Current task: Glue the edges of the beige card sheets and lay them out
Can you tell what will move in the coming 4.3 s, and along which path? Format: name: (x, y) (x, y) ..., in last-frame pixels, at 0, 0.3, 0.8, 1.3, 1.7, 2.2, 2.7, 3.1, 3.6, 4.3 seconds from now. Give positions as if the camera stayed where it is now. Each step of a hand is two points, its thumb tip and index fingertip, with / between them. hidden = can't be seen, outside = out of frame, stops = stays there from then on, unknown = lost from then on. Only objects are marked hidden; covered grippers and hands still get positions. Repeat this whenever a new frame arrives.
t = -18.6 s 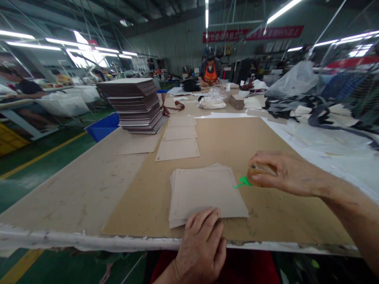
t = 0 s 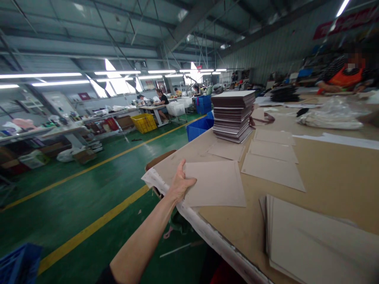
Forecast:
glue bottle with green nozzle: hidden hidden hidden (279, 187) (234, 181) (240, 181) (236, 183) (274, 185) (260, 184) (288, 185)
beige card sheet: (214, 184) (216, 184) (222, 195) (227, 195) (222, 198) (224, 198) (222, 199) (229, 194) (229, 195) (231, 193)
left hand: (198, 180)/(184, 160) (199, 180)/(186, 159) (203, 186)/(190, 164) (209, 183)/(194, 163) (211, 184)/(195, 161) (211, 185)/(193, 159) (213, 184)/(192, 157) (211, 183)/(193, 159) (213, 182)/(196, 158) (213, 182)/(197, 157)

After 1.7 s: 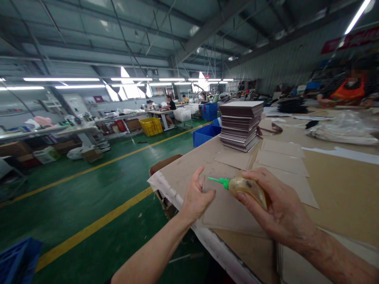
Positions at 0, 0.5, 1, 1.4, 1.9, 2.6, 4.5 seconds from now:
glue bottle with green nozzle: (246, 190) (253, 191) (249, 192) (288, 197) (273, 195) (303, 198) hidden
beige card sheet: (230, 207) (233, 207) (231, 208) (239, 204) (240, 204) (242, 202) (207, 173)
left hand: (219, 192)/(203, 167) (220, 193)/(201, 165) (222, 191)/(201, 163) (220, 191)/(201, 165) (222, 190)/(204, 164) (223, 189)/(206, 163) (190, 164)/(177, 149)
right hand: (241, 191)/(240, 180) (248, 189)/(245, 182) (246, 191)/(243, 183) (282, 195)/(281, 187) (268, 194)/(266, 185) (298, 197)/(295, 187) unknown

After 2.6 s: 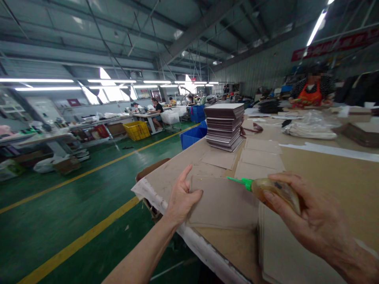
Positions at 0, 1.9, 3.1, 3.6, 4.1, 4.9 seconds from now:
glue bottle with green nozzle: (274, 193) hidden hidden hidden hidden outside
beige card sheet: (224, 203) (191, 176) (205, 179) (212, 178) stops
left hand: (206, 192)/(190, 167) (174, 169)/(161, 155) (198, 162)/(196, 161) (213, 172)/(211, 178) (257, 246)/(264, 248) outside

